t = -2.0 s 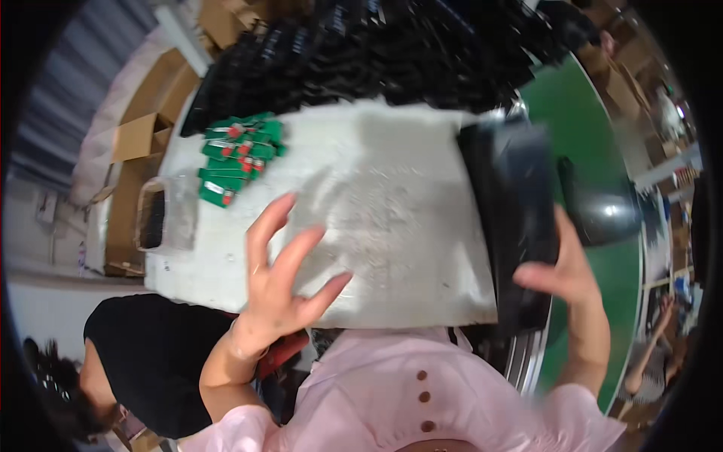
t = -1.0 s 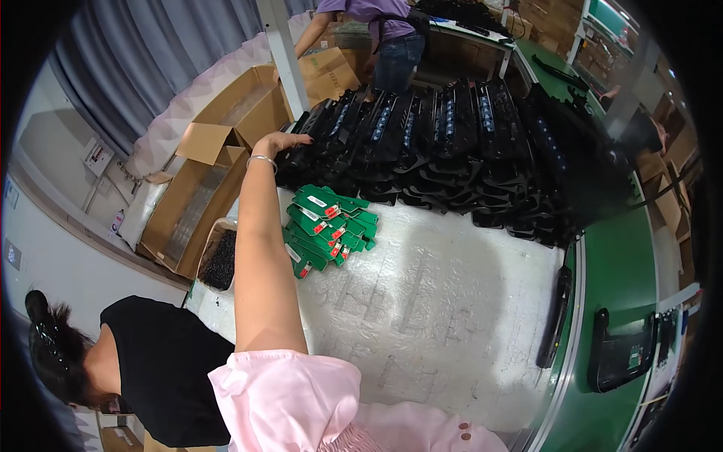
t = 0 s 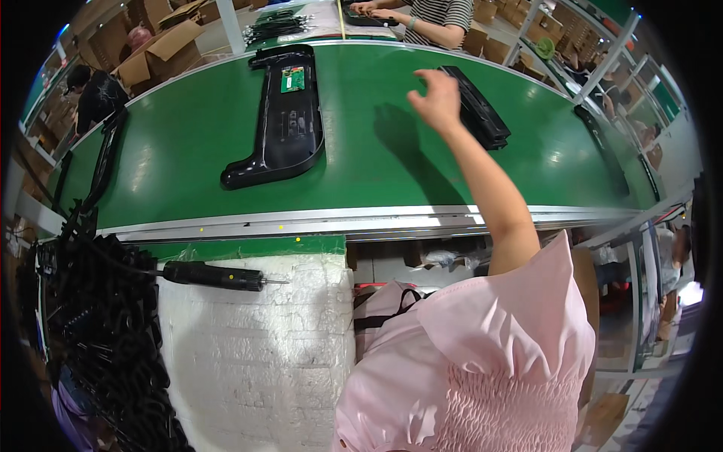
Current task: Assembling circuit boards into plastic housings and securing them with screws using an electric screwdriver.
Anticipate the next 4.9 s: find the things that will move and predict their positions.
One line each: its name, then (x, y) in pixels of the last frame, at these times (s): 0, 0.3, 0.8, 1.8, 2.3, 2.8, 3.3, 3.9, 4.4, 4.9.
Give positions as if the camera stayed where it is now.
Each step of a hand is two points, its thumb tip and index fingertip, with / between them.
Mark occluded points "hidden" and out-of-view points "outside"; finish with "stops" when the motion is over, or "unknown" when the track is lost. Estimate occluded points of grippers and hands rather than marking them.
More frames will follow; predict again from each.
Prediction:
black plastic housing: hidden hidden (277, 448) (309, 407) stops
black plastic housing: hidden hidden (243, 441) (282, 414) stops
black plastic housing: hidden hidden (231, 450) (239, 394) (243, 404) stops
dark rubber button strip: hidden hidden hidden (320, 390) (330, 389) (290, 407) (237, 415) (229, 406) (229, 399) (239, 405)
left hand: (125, 242)/(135, 234) (120, 445)/(117, 434) outside (260, 435)/(233, 432) (267, 439)/(243, 438) (287, 434)/(284, 407) (248, 438)/(237, 434) (247, 428)/(235, 424) (245, 426)/(235, 419) outside/(226, 451)
right hand: (414, 91)/(418, 75) (421, 72)/(429, 56) (231, 343)/(186, 356) (213, 366)/(206, 372) (333, 371)/(319, 376) (288, 393)/(290, 390) (224, 385)/(220, 391) (229, 377)/(221, 388) (227, 365)/(220, 372) (207, 343)/(196, 353)

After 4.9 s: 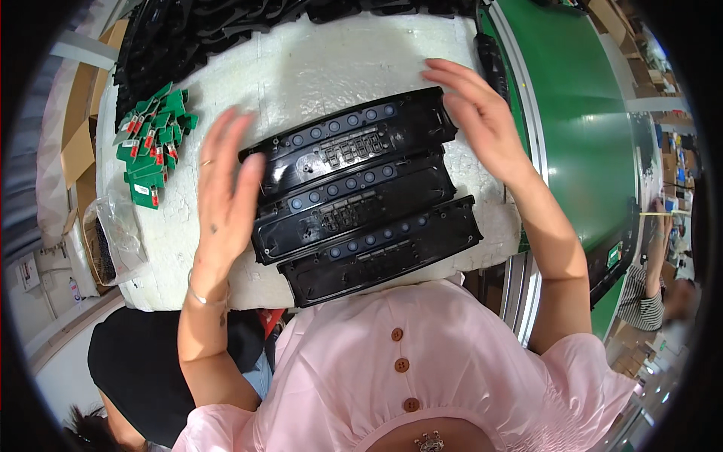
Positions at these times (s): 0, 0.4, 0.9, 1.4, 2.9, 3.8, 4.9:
black plastic housing: (352, 208) (364, 217) stops
black plastic housing: (349, 144) (352, 161) (354, 155) stops
black plastic housing: hidden hidden hidden hidden (352, 67) (340, 96) (340, 96)
left hand: (258, 156)/(250, 115) (265, 217)/(251, 154) (196, 166)/(194, 152) (156, 19)/(128, 38) (301, 104)/(299, 64) (176, 185)/(163, 175) (108, 210)/(128, 156)
right hand: (452, 102)/(429, 77) (486, 150)/(471, 115) (501, 156)/(489, 129) (487, 147)/(479, 124) (406, 36)/(389, 32) (150, 152)/(122, 120) (109, 157)/(79, 144)

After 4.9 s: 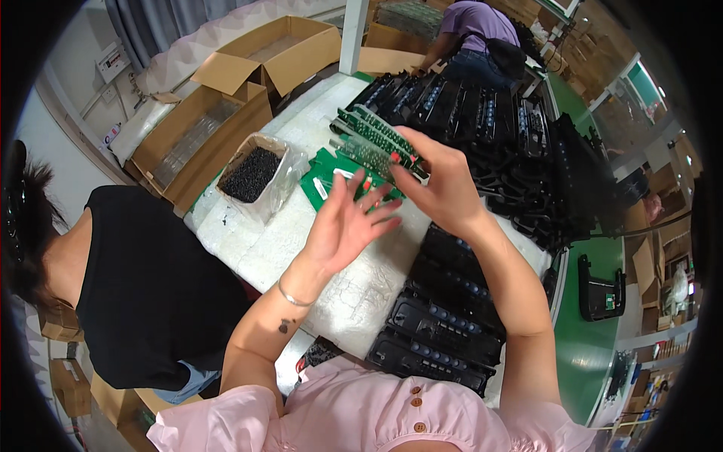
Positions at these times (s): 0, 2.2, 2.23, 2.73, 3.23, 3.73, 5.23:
green circuit board: (377, 136) (475, 258) stops
green circuit board: hidden (410, 231) (414, 233) (432, 252) (472, 294) (460, 294) (470, 291)
green circuit board: hidden hidden hidden (414, 246) (381, 213) (386, 225) (465, 321)
green circuit board: hidden hidden hidden hidden (416, 235) (418, 246) (405, 225)
left hand: (336, 173)/(375, 168) (422, 209)/(429, 202) (428, 213)/(433, 204) (445, 233)/(443, 215) (403, 193)/(416, 195) (410, 207)/(417, 209) (405, 192)/(414, 193)
right hand: (400, 165)/(395, 130) (496, 278)/(502, 263) (493, 278)/(499, 262) (452, 275)/(461, 254) (489, 314)/(494, 292) (483, 315)/(488, 299) (482, 346)/(488, 322)

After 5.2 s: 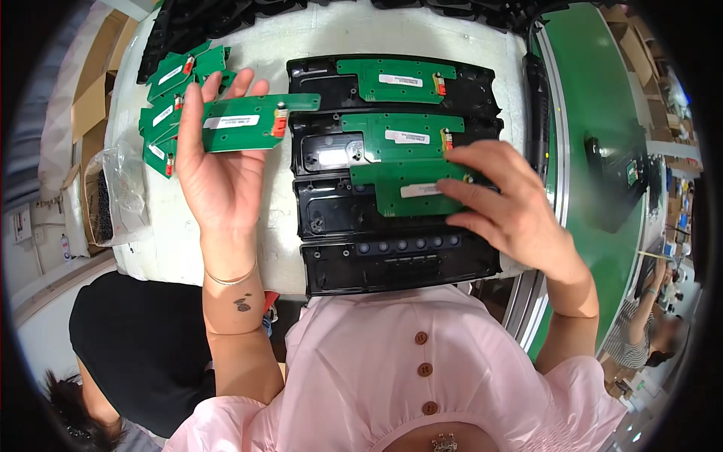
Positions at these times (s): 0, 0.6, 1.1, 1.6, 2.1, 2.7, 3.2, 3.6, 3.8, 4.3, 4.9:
green circuit board: (420, 189) (411, 202) (406, 200) (413, 205) stops
green circuit board: (234, 122) (249, 129) (254, 130) (319, 147) (430, 258) (410, 260) (404, 255) (414, 263) stops
handful of small black screws: hidden hidden hidden hidden hidden hidden hidden hidden hidden (97, 183) (107, 193)
left hand: (187, 96)/(223, 73) (205, 98)/(244, 74) (210, 100)/(250, 74) (282, 106)/(303, 80) (325, 261)/(286, 196) (362, 279)/(352, 256) (363, 283)/(355, 256) (89, 181)/(88, 180) (110, 161)/(113, 157) (84, 164)/(94, 175) (92, 168)/(99, 168)
right hand: (465, 219)/(456, 182) (459, 228)/(455, 199) (453, 223)/(449, 200) (445, 222)/(452, 185) (468, 279)/(468, 250) (445, 286)/(441, 257) (456, 273)/(455, 254) (504, 229)/(511, 205) (505, 221)/(510, 197) (555, 135)/(573, 109) (550, 139)/(543, 114)

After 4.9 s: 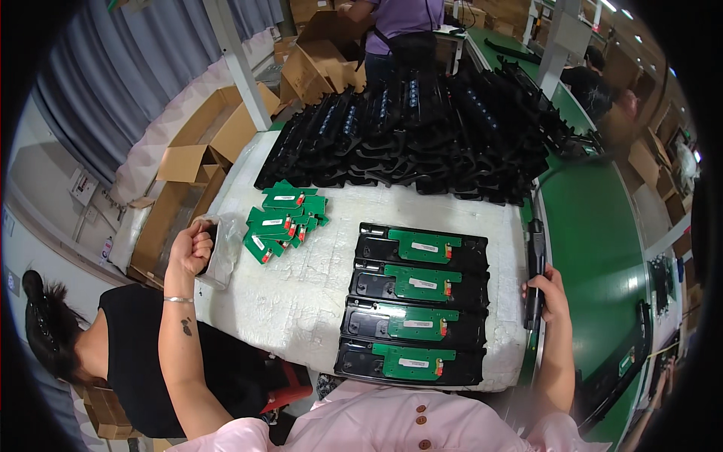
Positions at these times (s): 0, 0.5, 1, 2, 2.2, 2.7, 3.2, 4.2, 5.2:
black electric screwdriver: (535, 271) (578, 241) (552, 253) (508, 271) (495, 264) (492, 190) (478, 183) (479, 247) (469, 172)
handful of small black screws: (201, 243) (272, 229) (402, 263) (422, 293) (420, 290) (428, 303) (424, 294) (417, 291) (418, 283)
left hand: (198, 217)/(205, 222) (267, 212)/(276, 201) (412, 240)/(424, 243) (425, 268)/(437, 272) (420, 264)/(432, 271) (432, 279)/(453, 284) (435, 281)/(444, 280) (418, 266)/(433, 270) (432, 278)/(442, 274)
right hand: (531, 282)/(529, 264) (564, 237)/(585, 206) (530, 252)/(549, 227) (542, 300)/(573, 265) (525, 294)/(556, 257) (476, 185)/(478, 168) (456, 187)/(455, 173) (522, 269)/(539, 229) (448, 172)/(448, 164)

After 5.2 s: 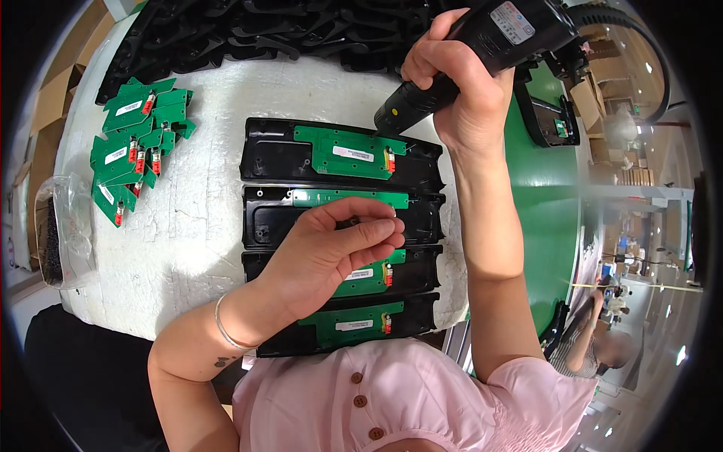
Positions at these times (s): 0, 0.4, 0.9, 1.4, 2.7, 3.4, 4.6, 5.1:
black electric screwdriver: (474, 59) (550, 176) (557, 240) (525, 107) (552, 274) (512, 133) (547, 275) (524, 205)
handful of small black screws: (354, 226) (351, 233) (368, 244) (365, 257) (358, 249) (367, 264) (356, 253) (358, 243)
left hand: (379, 220)/(393, 211) (360, 196)/(375, 190) (368, 197)/(400, 209) (379, 224)/(393, 232) (359, 211)/(381, 215) (387, 233)/(402, 240) (358, 208)/(376, 218) (347, 190)/(389, 204)
right hand: (434, 46)/(435, 33) (584, 188)/(607, 142) (583, 275)/(633, 226) (507, 86)/(510, 71) (579, 343)/(629, 303) (487, 122)/(488, 91) (603, 339)/(641, 291) (547, 216)/(576, 154)

